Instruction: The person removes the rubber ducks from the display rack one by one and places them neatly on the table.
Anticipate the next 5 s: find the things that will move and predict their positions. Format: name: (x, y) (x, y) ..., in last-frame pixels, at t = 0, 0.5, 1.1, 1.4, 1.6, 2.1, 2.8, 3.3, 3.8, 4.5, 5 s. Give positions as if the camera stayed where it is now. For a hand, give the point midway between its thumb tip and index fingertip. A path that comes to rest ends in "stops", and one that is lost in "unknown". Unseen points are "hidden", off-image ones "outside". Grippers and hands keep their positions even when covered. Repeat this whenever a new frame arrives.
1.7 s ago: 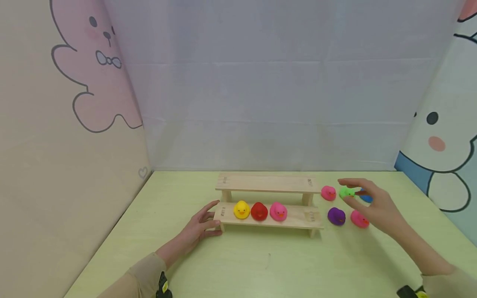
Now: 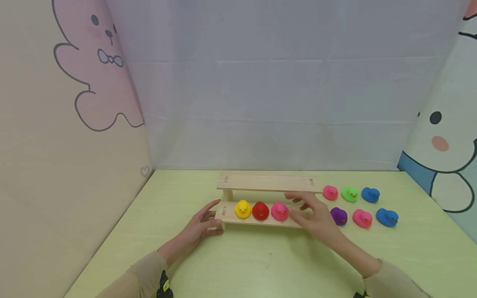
pink rubber duck: (279, 212) (280, 211) (279, 212) (279, 212) (279, 212) (280, 212) (293, 212) (306, 210) (323, 210) (337, 212) (344, 220)
right hand: (286, 204) (280, 210) (279, 212) (279, 211) (279, 211) (279, 212) (294, 211) (308, 210) (325, 210) (339, 212) (347, 221)

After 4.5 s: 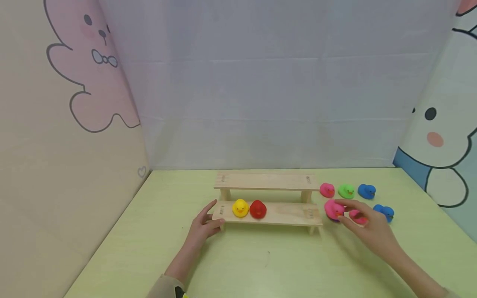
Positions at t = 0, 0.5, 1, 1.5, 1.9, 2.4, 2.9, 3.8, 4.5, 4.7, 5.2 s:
pink rubber duck: (334, 209) (341, 217) (340, 232) (343, 240) stops
right hand: (336, 209) (344, 218) (341, 233) (342, 242) (343, 243) (342, 242) (317, 212) (270, 202) (256, 208) stops

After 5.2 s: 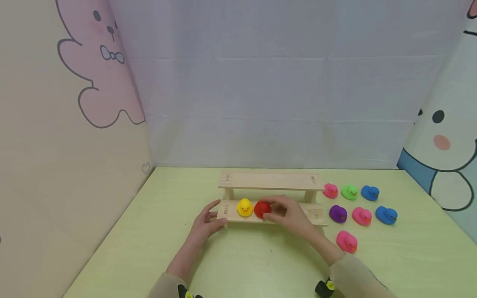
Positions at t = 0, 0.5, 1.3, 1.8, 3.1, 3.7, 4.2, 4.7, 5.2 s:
red rubber duck: (262, 209) (263, 210) (296, 211) (329, 210) (375, 237) (377, 244) stops
right hand: (260, 209) (261, 208) (295, 210) (330, 211) (376, 237) (378, 243) stops

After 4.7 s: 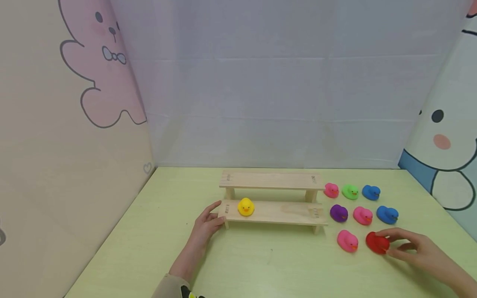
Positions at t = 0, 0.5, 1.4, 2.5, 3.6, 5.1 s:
right hand: (379, 243) (379, 243) (365, 225) (290, 198) (248, 199) (242, 207)

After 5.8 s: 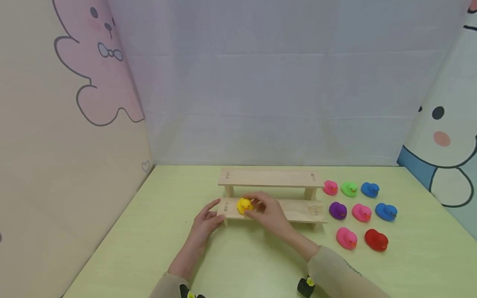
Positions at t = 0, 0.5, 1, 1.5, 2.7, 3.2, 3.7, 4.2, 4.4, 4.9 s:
yellow rubber duck: (244, 206) (249, 211) (269, 198) (289, 194) (356, 205) (382, 209) (392, 213) (400, 228) (401, 234) (402, 239)
right hand: (242, 205) (247, 210) (269, 199) (291, 196) (360, 206) (386, 208) (395, 214) (402, 227) (403, 233) (404, 240)

